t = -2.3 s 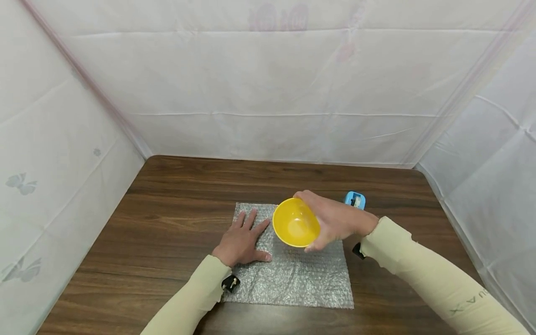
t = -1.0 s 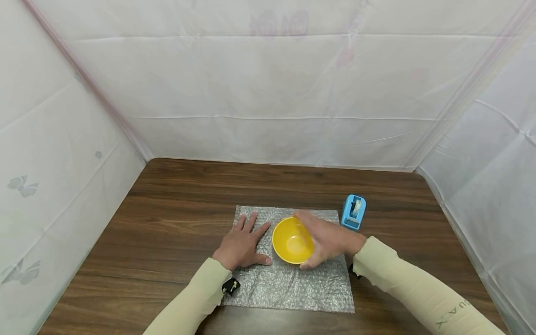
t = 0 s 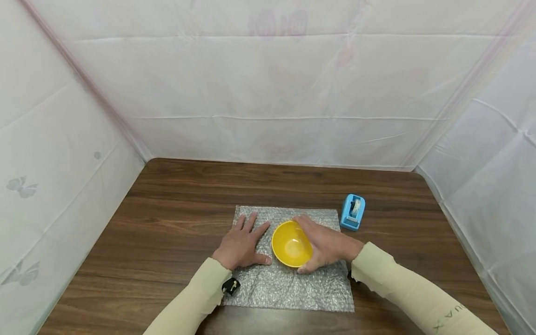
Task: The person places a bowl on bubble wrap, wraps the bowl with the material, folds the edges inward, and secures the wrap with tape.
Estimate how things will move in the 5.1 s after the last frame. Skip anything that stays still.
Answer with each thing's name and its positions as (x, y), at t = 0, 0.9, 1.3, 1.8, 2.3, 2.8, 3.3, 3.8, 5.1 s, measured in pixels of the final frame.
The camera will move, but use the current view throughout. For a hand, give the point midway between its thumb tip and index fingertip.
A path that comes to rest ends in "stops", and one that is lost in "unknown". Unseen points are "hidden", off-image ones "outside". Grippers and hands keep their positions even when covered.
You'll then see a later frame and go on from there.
right hand: (287, 245) (290, 245) (293, 247) (303, 251) (311, 255) (319, 258) (327, 264) (335, 272) (336, 275)

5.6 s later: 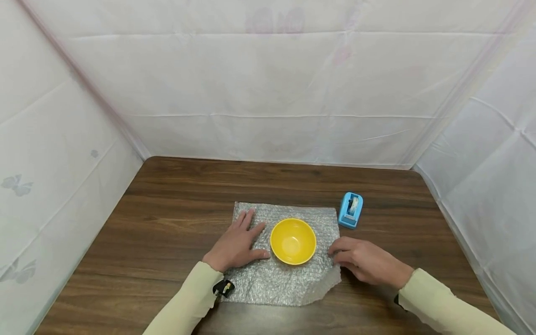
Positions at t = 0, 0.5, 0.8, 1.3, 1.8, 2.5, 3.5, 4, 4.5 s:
bubble wrap sheet: (284, 262) (284, 262) (283, 260) (283, 258) (283, 256) (283, 249) (282, 241) stops
left hand: (260, 240) (251, 240) (270, 269) (305, 293) (304, 279) (286, 263) (272, 255) stops
right hand: (330, 267) (329, 262) (329, 258) (328, 258) (327, 253) (334, 242) (333, 235) (336, 220) (334, 210)

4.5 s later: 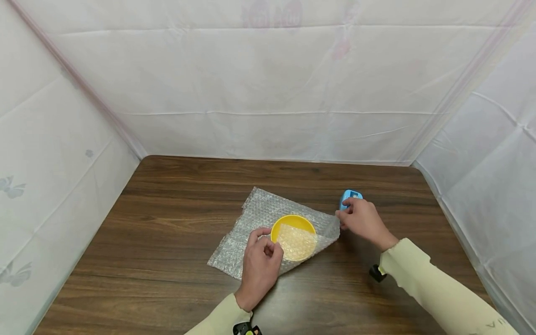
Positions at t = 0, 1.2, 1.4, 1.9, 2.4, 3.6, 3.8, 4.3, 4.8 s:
left hand: (270, 252) (268, 254) (268, 254) (269, 254) (270, 254) (273, 251) (275, 246) (276, 237) (277, 235)
right hand: (333, 208) (323, 205) (320, 205) (310, 202) (291, 214) (278, 236) stops

